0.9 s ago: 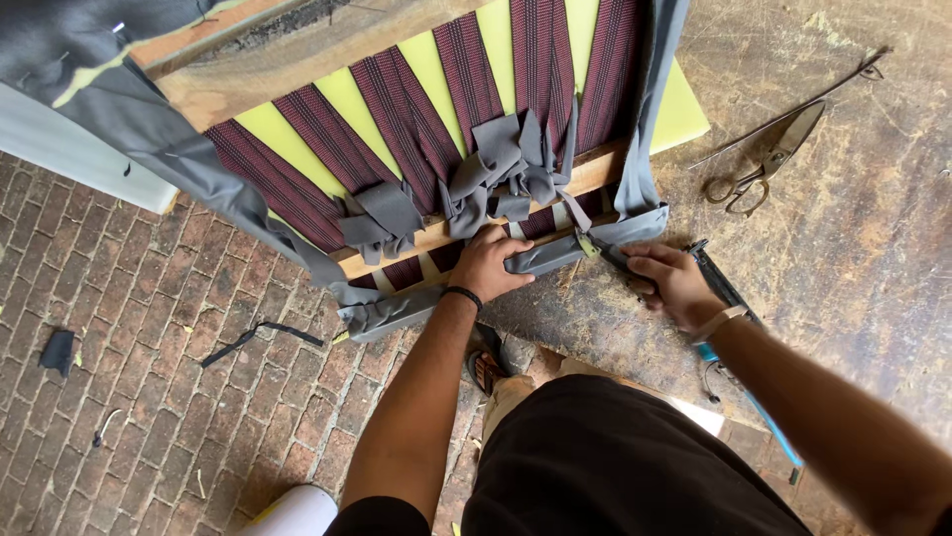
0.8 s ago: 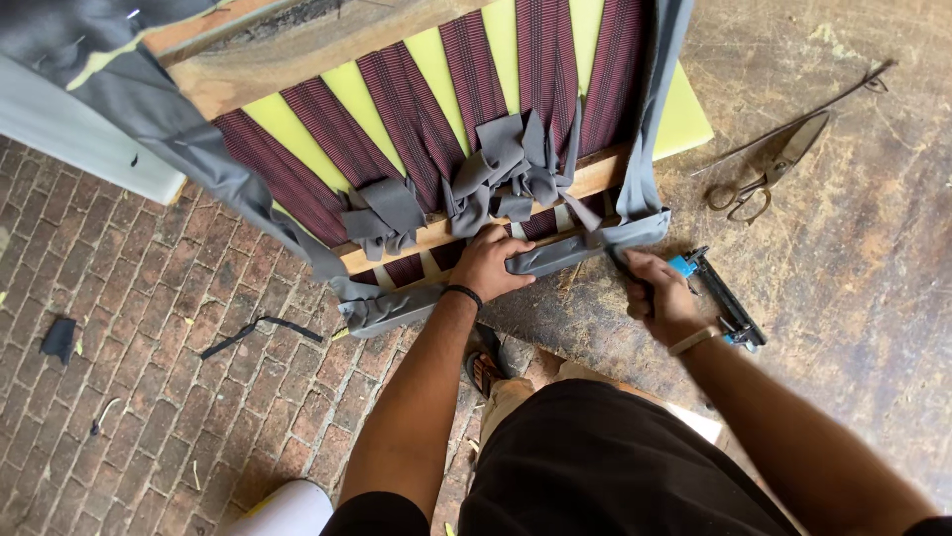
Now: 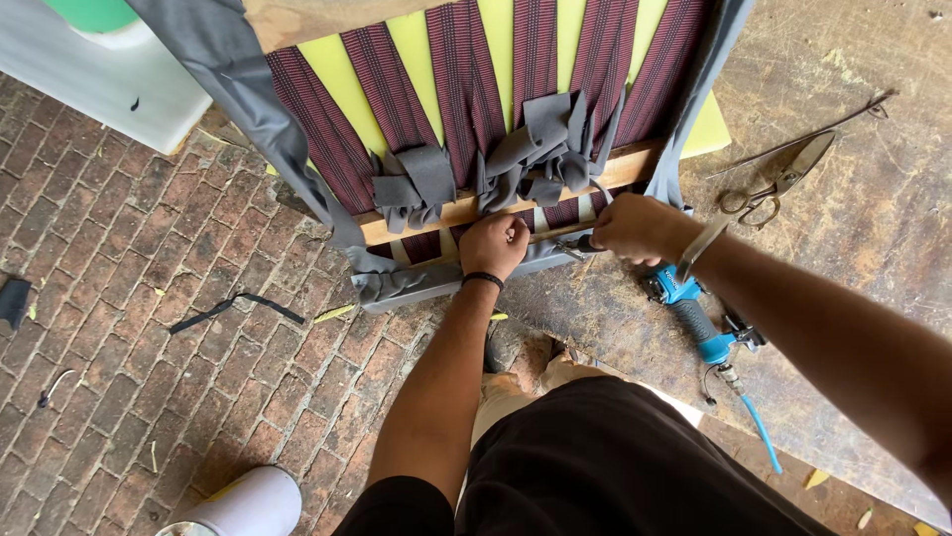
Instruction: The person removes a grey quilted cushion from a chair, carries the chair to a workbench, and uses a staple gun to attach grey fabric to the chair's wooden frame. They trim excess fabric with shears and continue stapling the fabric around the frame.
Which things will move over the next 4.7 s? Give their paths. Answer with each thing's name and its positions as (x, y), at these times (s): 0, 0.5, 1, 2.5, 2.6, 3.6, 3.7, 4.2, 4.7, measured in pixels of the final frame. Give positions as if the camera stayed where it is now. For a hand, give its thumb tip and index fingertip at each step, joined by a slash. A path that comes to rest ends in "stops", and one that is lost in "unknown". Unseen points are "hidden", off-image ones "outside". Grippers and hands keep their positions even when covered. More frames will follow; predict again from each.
black-handled pliers: (586, 244) (580, 310) (579, 244) (579, 251) (584, 252) (572, 255) (572, 256) (584, 259) (570, 254)
right hand: (595, 241)/(600, 249) (586, 277)/(602, 278) (594, 251)/(595, 243) (593, 256)/(594, 251) (589, 262)/(586, 251) (583, 262)/(587, 257) (585, 262)/(583, 260) (597, 270)/(600, 259) (574, 270)/(578, 252)

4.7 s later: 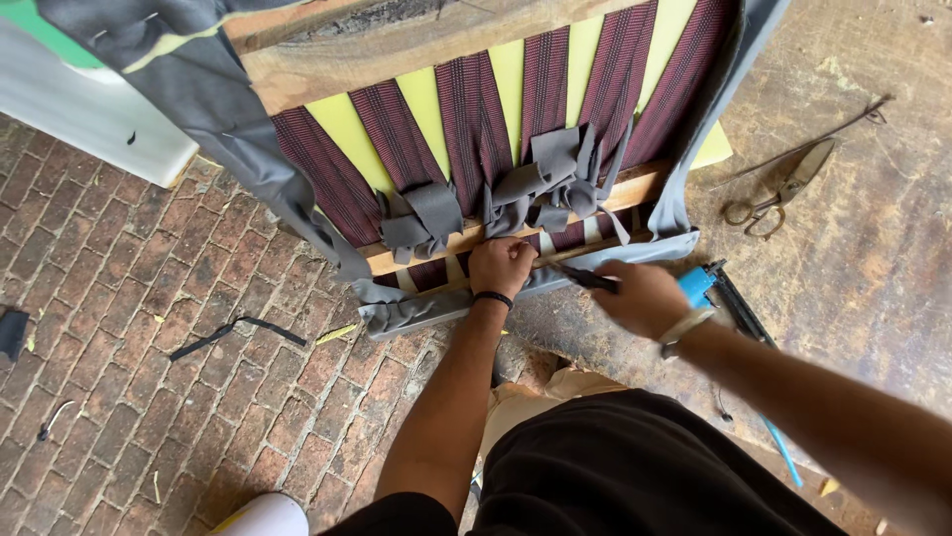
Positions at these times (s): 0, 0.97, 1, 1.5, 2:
black-handled pliers: (586, 277) (600, 285) (594, 281) (598, 287) (619, 266)
left hand: (529, 244)/(527, 248) (526, 240)/(528, 246) (525, 240)/(527, 246) (528, 237)/(526, 240) (485, 260)/(480, 261)
right hand: (591, 294)/(593, 274) (607, 294)/(613, 283) (609, 295)/(615, 284) (609, 306)/(610, 289) (630, 289)/(635, 271)

